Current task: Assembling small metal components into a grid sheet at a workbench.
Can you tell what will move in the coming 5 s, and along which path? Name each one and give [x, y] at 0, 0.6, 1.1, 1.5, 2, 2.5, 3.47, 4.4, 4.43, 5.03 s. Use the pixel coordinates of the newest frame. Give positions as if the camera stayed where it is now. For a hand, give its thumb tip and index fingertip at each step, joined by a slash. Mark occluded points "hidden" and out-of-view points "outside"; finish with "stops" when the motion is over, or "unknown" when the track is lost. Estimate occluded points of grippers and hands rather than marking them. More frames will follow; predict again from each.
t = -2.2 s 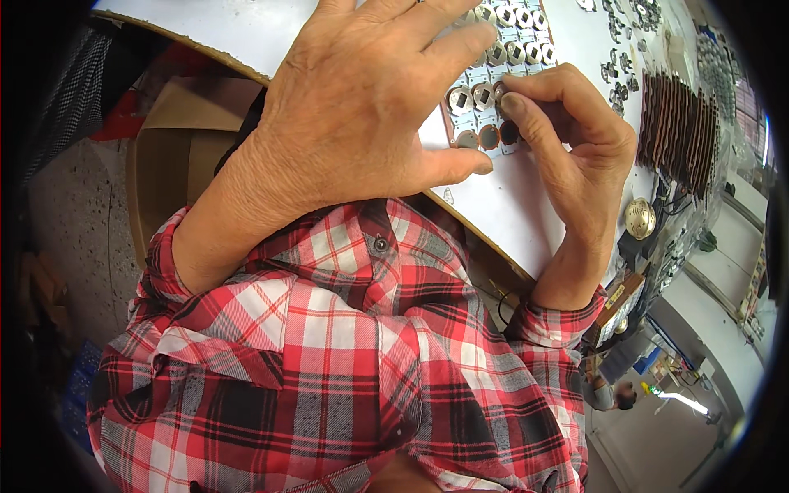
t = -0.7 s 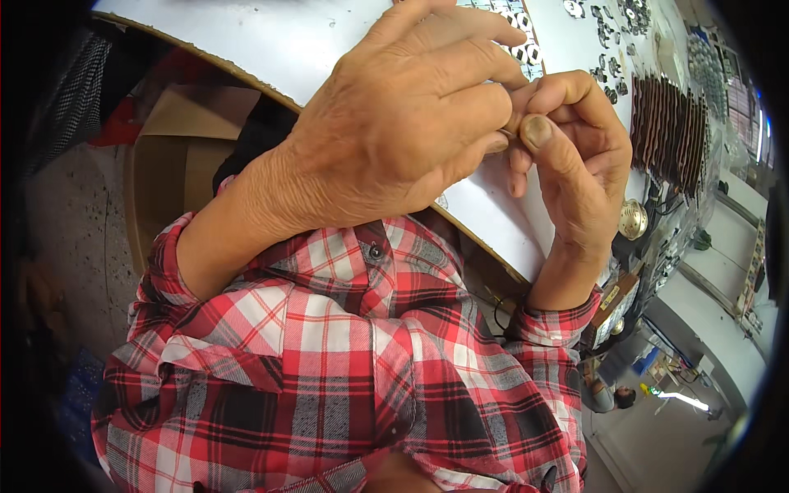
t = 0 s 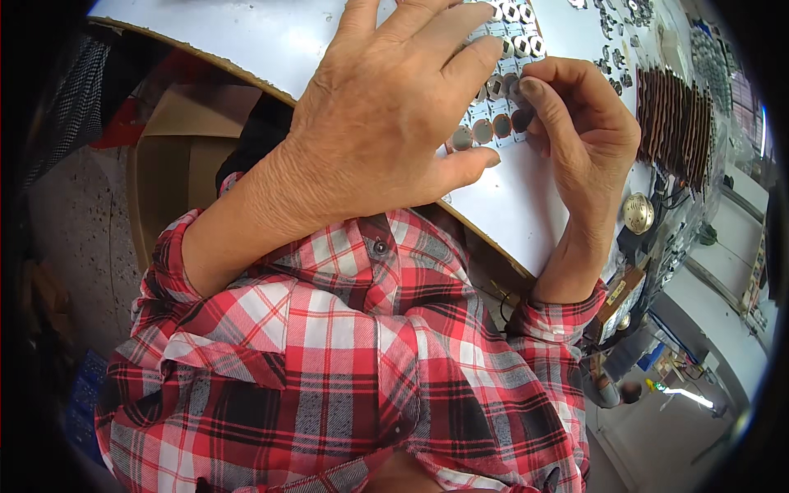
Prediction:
small round metal clip: hidden hidden hidden hidden [605, 72] [615, 88] [584, 84] [533, 82] stops
left hand: [510, 109]/[538, 28] [508, 105]/[537, 27] [507, 103]/[533, 25] [499, 104]/[528, 26] [502, 124]/[546, 45] [502, 116]/[541, 36] [476, 110]/[510, 34] [454, 110]/[485, 31] [455, 109]/[485, 31] [444, 115]/[475, 38]
right hand: [531, 81]/[528, 69] [527, 82]/[527, 66] [529, 89]/[532, 83] [522, 84]/[525, 74] [589, 86]/[592, 65] [623, 89]/[614, 77] [577, 93]/[576, 71] [543, 83]/[543, 69] [540, 85]/[541, 71] [539, 88]/[539, 69]

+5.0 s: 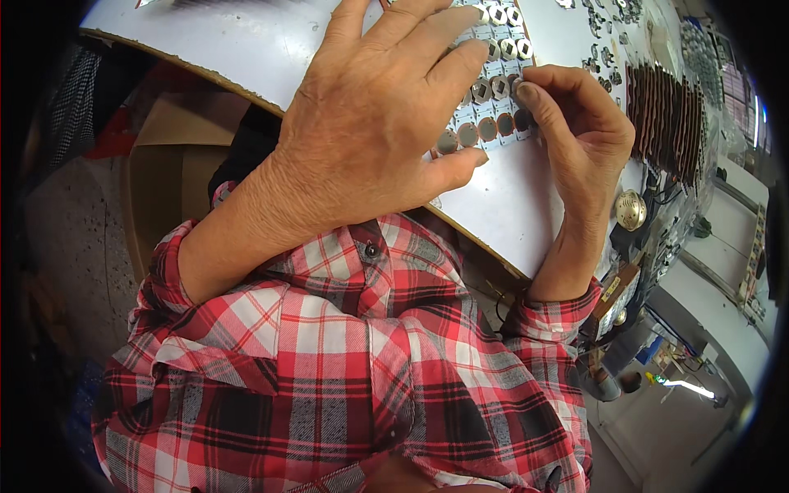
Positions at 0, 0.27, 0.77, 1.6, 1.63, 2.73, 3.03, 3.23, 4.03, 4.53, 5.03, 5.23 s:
light blue circuit grid sheet: [486, 67] [486, 67] [486, 67] [486, 67] [486, 67] [475, 69] [478, 70] [474, 72] [472, 62] [498, 54] stops
small round metal clip: hidden hidden [584, 75] [580, 97] [579, 97] [549, 97] [534, 100] [534, 95] [545, 83] stops
small round metal clip: hidden hidden hidden hidden hidden hidden hidden hidden hidden [585, 104] [558, 103] [540, 110]
left hand: [433, 119]/[462, 42] [442, 124]/[476, 47] [439, 133]/[478, 53] [445, 143]/[490, 71] [446, 143]/[491, 71] [453, 141]/[497, 84] [455, 146]/[499, 84] [455, 158]/[500, 95] [445, 143]/[485, 74] [455, 133]/[492, 64] [483, 71]/[524, 40] [478, 83]/[526, 36]
right hand: [527, 89]/[527, 70] [521, 92]/[519, 78] [590, 83]/[590, 72] [585, 96]/[580, 77] [586, 95]/[581, 76] [552, 99]/[553, 84] [538, 105]/[540, 85] [536, 94]/[547, 61] [546, 93]/[548, 70] [587, 109]/[583, 99] [571, 103]/[554, 85] [551, 108]/[538, 88]

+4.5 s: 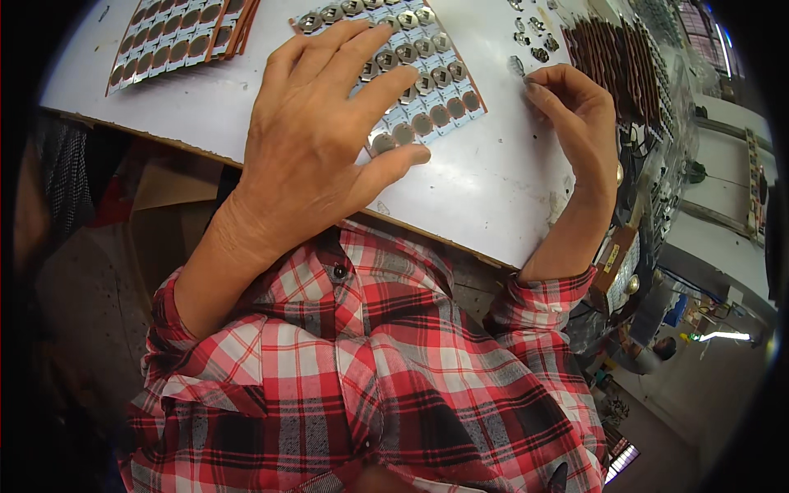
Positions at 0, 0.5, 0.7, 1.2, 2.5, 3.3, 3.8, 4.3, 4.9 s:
small round metal clip: [526, 80] [484, 88] [463, 100] [411, 126] stops
small round metal clip: hidden hidden hidden hidden [522, 69] [440, 80] [426, 74] [443, 102] [429, 115]
left hand: [397, 145]/[409, 71] [403, 80]/[417, 40] [399, 93]/[423, 35] [385, 88]/[402, 29] [397, 99]/[425, 38] [410, 94]/[440, 47] [407, 104]/[431, 82] [399, 98]/[409, 46] [397, 84]/[403, 43]
right hand: [532, 85]/[526, 76] [499, 83]/[480, 71] [476, 93]/[460, 79] [419, 127]/[414, 105] [526, 69]/[525, 64] [449, 83]/[440, 76] [443, 83]/[440, 56] [455, 99]/[458, 79] [442, 116]/[442, 102]

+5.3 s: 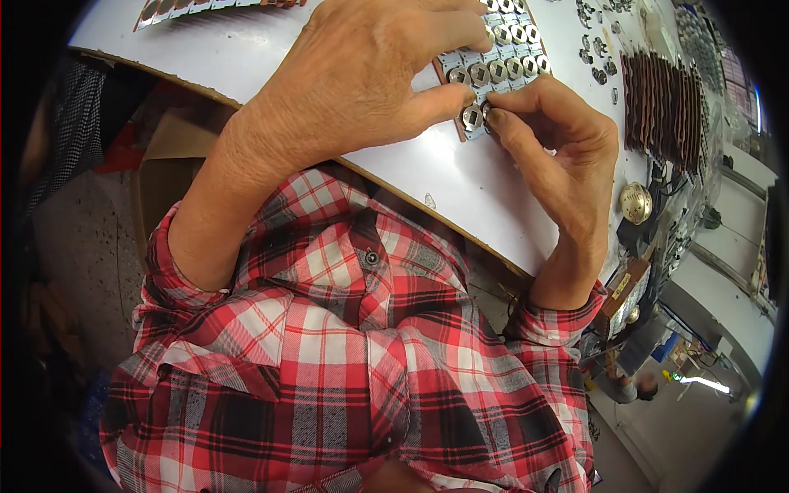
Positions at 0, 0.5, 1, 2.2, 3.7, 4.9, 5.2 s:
small round metal clip: hidden [594, 78] [575, 100] [579, 89] [584, 103] [597, 83] [630, 95]
small round metal clip: hidden hidden hidden hidden [574, 104] [585, 78] [584, 56]
right hand: [499, 119]/[495, 105] [597, 86]/[601, 73] [584, 104]/[584, 98] [575, 89]/[572, 81] [605, 104]/[608, 91] [594, 90]/[626, 64] [624, 98]/[647, 84]

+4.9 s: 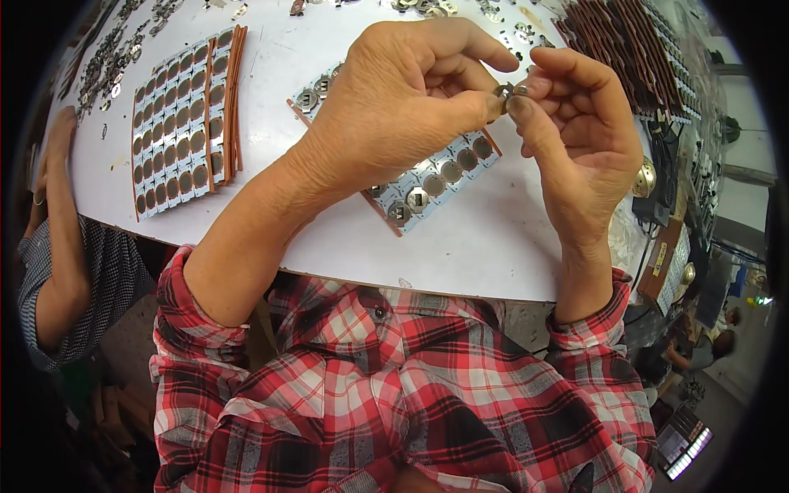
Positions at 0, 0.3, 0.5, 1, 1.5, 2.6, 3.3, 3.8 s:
light blue circuit grid sheet: [394, 138] [394, 138] [394, 138] [394, 138] [394, 138] [388, 140] [392, 157] [392, 157]
small round metal clip: [518, 91] [558, 82] [531, 76] [478, 111] [483, 116] [484, 117] [442, 159] [427, 192]
small round metal clip: [503, 94] [489, 72] [497, 70] [496, 72] [489, 85] [481, 112] [420, 123] [400, 145]
left hand: [492, 97]/[499, 71] [487, 75]/[494, 60] [487, 75]/[492, 63] [485, 75]/[486, 73] [477, 96]/[474, 88] [464, 122]/[466, 115] [392, 116]/[388, 112] [377, 139]/[367, 135]
right hand: [517, 101]/[536, 49] [552, 90]/[571, 55] [531, 103]/[539, 80] [487, 109]/[484, 94] [487, 115]/[485, 100] [491, 123]/[487, 105] [455, 152]/[446, 131] [435, 184]/[430, 163]

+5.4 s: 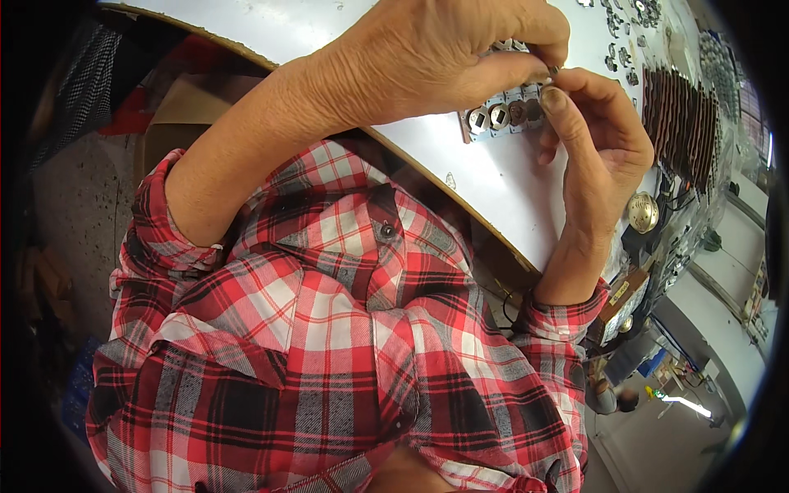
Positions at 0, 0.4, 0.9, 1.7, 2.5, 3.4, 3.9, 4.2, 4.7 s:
small round metal clip: [551, 74] [549, 76] [550, 108] [536, 104] [530, 106] [530, 106] [530, 106] [530, 106] hidden
small round metal clip: hidden hidden hidden hidden [618, 81] [590, 93] [529, 83] [529, 83] [520, 85]
left hand: [529, 49]/[543, 41] [541, 64]/[579, 38] [512, 74]/[540, 41] [508, 64]/[531, 45] [511, 72]/[549, 59] [541, 83]/[569, 61] [545, 46]/[551, 46] [541, 37]/[550, 36] [535, 34]/[549, 35]
right hand: [544, 92]/[550, 77] [557, 84]/[560, 68] [562, 105]/[561, 92] [542, 106]/[544, 89] [616, 84]/[618, 72] [612, 89]/[590, 86] [621, 92]/[614, 70] [561, 88]/[564, 73] [525, 87]/[532, 88]

